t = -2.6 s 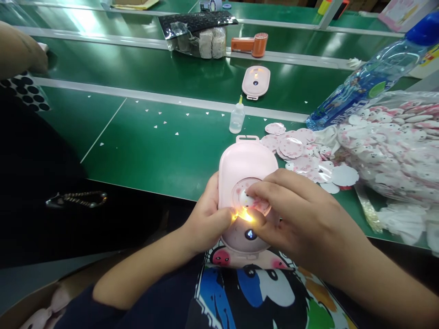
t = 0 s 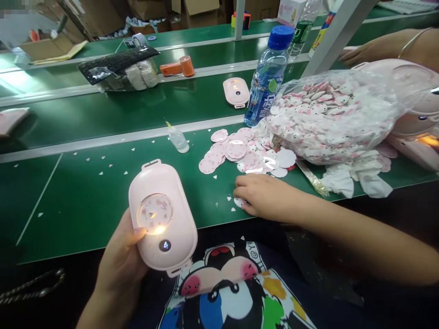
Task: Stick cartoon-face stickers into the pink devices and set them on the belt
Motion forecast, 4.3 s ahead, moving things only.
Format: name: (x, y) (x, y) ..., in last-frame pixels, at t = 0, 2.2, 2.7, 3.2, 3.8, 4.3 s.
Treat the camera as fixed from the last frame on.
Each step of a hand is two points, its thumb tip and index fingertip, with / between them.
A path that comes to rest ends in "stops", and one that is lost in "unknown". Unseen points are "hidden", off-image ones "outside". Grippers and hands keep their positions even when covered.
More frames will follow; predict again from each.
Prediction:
pink device with lit display: (163, 218) hidden (158, 212) (157, 216) (164, 222) (189, 225)
white cartoon cat-face sticker: (285, 190) (285, 190) (286, 193) (288, 192) (229, 213) (215, 224)
right hand: (245, 202)/(243, 202) (305, 239)/(304, 238) (287, 194)/(286, 193) (288, 194)/(289, 193) (232, 226)/(226, 207) (219, 237)/(211, 216)

